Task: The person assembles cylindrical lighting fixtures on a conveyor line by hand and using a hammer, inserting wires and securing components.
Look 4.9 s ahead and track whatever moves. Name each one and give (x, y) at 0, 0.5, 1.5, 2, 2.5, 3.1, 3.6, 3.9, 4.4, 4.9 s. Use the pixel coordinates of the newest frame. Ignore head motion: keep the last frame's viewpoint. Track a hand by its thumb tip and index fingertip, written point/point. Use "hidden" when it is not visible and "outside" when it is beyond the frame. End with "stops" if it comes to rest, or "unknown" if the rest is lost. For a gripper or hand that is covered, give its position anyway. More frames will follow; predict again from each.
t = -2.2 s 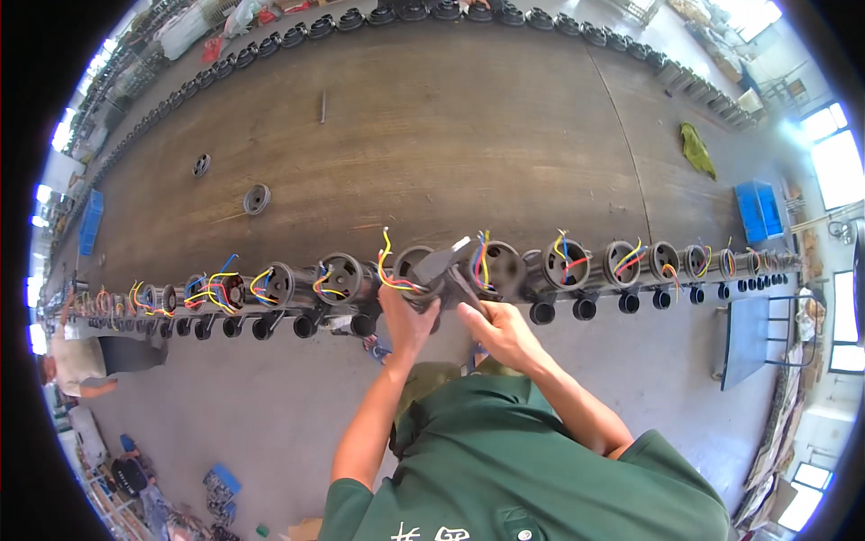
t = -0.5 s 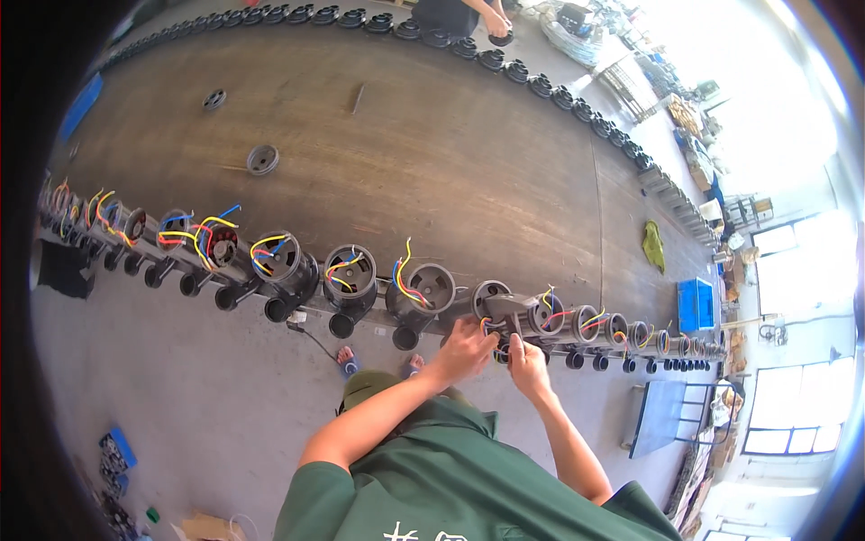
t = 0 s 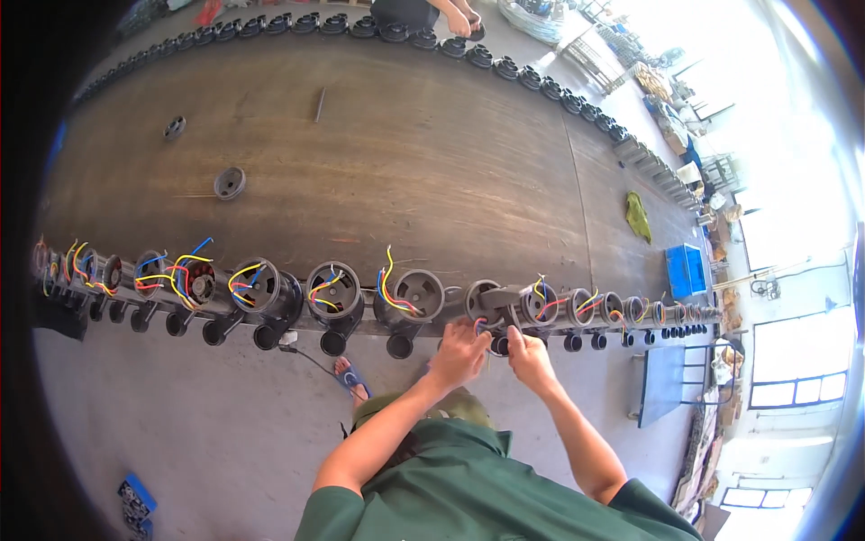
hammer with steel head and dark handle: (507, 306) (587, 290) (551, 301) (548, 296) (559, 296) (604, 300) (624, 306) (589, 302) (596, 302) (616, 306)
left hand: (480, 347)/(485, 336) (540, 338)/(514, 311) (528, 338)/(536, 330) (529, 340)/(539, 329) (526, 341)/(537, 329) (557, 358)/(564, 321) (568, 337)/(566, 332) (557, 339)/(561, 336) stops
right hand: (511, 326)/(512, 355) (588, 315)/(581, 339) (563, 318)/(565, 342) (563, 314)/(566, 341) (574, 311)/(572, 339) (605, 322)/(598, 345) (620, 329)/(614, 349) (593, 322)/(590, 344) (602, 320)/(600, 343) (618, 322)/(611, 346)

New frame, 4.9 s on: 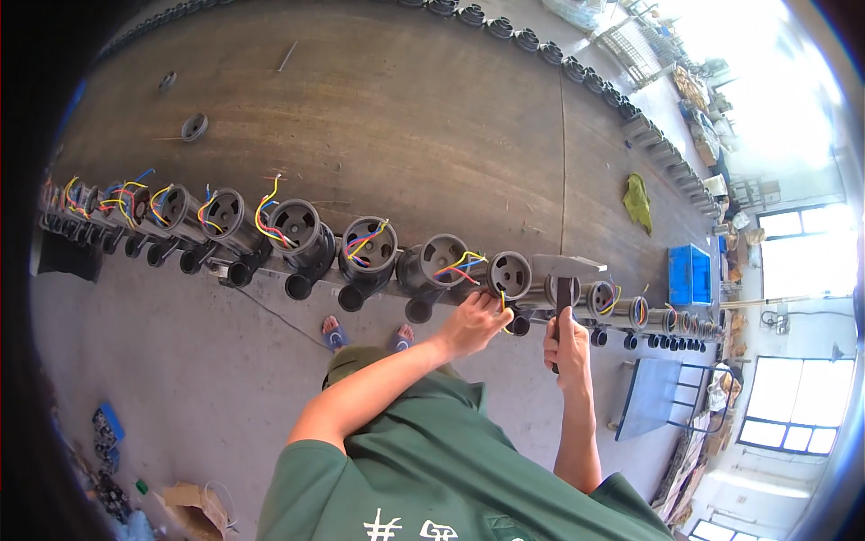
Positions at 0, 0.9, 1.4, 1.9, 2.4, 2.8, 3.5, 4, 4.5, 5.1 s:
hammer with steel head and dark handle: (565, 284) (560, 273) (562, 271) (580, 305) (581, 435) (609, 396) (583, 385) (598, 366) (559, 314) (559, 302)
steel cylindrical fixture with black base and wires: (501, 279) (501, 279) (501, 279) (501, 279) (522, 275) (548, 316) (560, 356) (551, 364) (508, 361) (498, 369)
left hand: (495, 323)/(503, 314) (492, 320)/(499, 313) (488, 321)/(499, 311) (475, 320)/(468, 272) (503, 290)/(492, 247) (525, 301)/(503, 270) (522, 337)/(509, 283) (523, 337)/(504, 287) (491, 328)/(473, 286) (447, 316)/(457, 298)
right hand: (564, 306)/(551, 336) (561, 301)/(544, 329) (557, 299)/(544, 327) (571, 340)/(561, 359) (562, 401)/(543, 421) (586, 389)/(571, 401) (561, 400)/(573, 385) (570, 363)/(578, 346) (542, 339)/(550, 328) (544, 333)/(550, 325)

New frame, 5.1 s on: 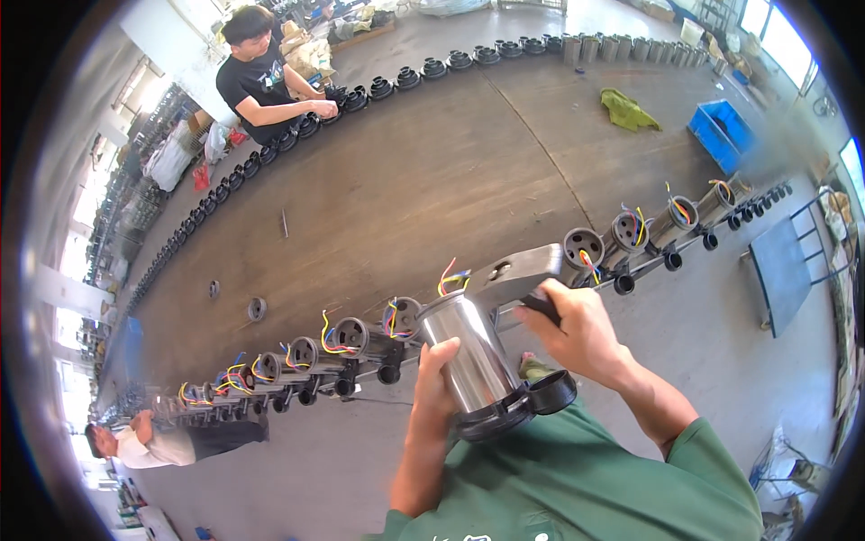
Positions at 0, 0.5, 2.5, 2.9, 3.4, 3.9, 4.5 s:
hammer with steel head and dark handle: (520, 281) (503, 297) (588, 296) (579, 337) (603, 384) (586, 386) (594, 358)
steel cylindrical fixture with black base and wires: (474, 365) (477, 366) (455, 375) (509, 330) (548, 314) (538, 308) (521, 284)
left hand: (454, 341)/(467, 322) (448, 340)/(465, 318) (456, 382)/(439, 326) (515, 349)/(494, 281) (537, 331)/(566, 288) (518, 318)/(562, 290) (484, 282)/(491, 250)
right hand: (519, 315)/(528, 303) (513, 320)/(525, 303) (575, 317)/(578, 330) (562, 360)/(571, 369) (592, 393)/(587, 404) (578, 389)/(571, 407) (592, 370)/(597, 382)

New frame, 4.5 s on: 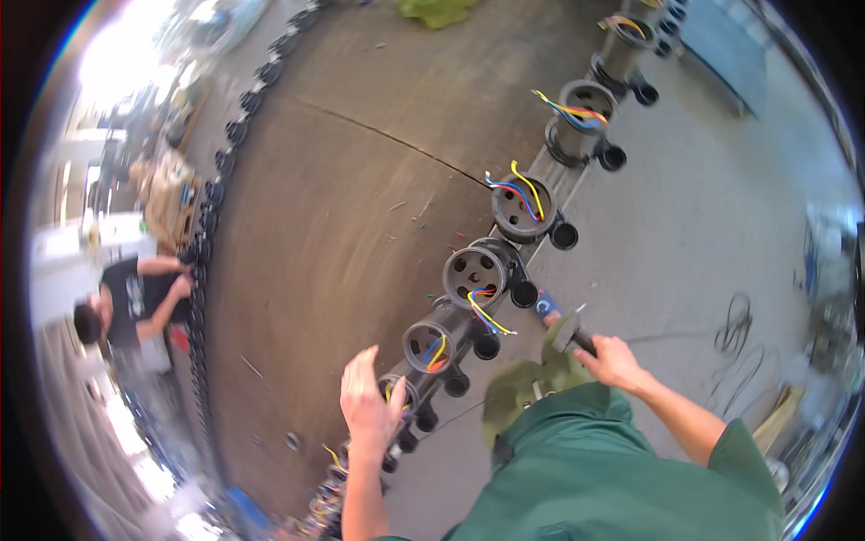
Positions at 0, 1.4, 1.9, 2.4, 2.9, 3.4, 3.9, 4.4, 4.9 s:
hammer with steel head and dark handle: (574, 334) (487, 239) (474, 256) (460, 225) (471, 199) (500, 203) (554, 123) (521, 170) (527, 175)
left hand: (402, 384)/(383, 354) (545, 254)/(539, 250) (535, 258)/(527, 256) (540, 243)/(531, 240) (543, 240)/(537, 237) (558, 249)/(550, 251) (587, 200)/(562, 199) (586, 204)/(577, 207) (587, 203)/(576, 198)
right hand: (576, 354)/(592, 354) (530, 260)/(554, 256) (524, 266)/(542, 248) (512, 244)/(540, 245) (515, 227)/(546, 241) (551, 222)/(575, 221) (599, 158)/(616, 172) (572, 185)/(583, 177) (569, 181)/(591, 177)

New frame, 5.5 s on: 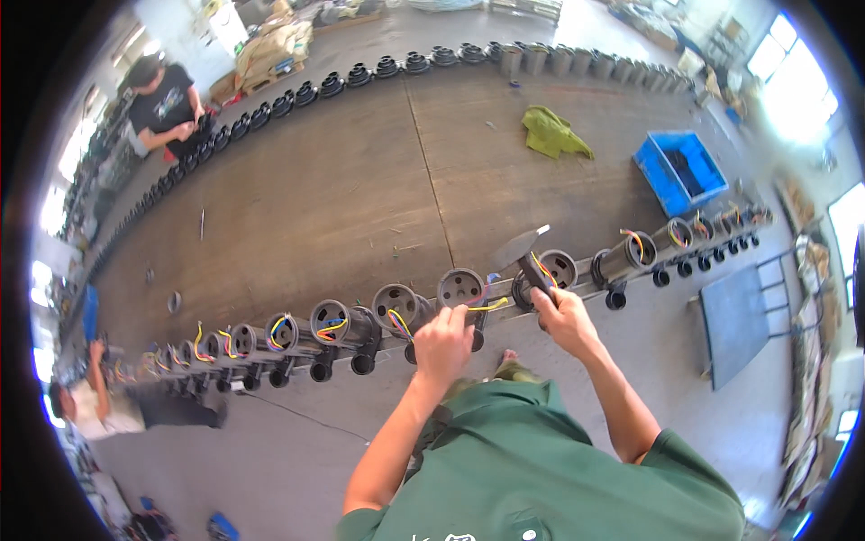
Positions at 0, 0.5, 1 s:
hammer with steel head and dark handle: (527, 258) (570, 287) (608, 271)
round gray perforated end cap: (461, 289) (457, 286) (458, 223)
left hand: (471, 332)/(463, 311) (441, 294)/(437, 290) (528, 290)/(506, 270)
right hand: (533, 294)/(540, 314) (583, 320)/(584, 340) (620, 305)/(621, 327)

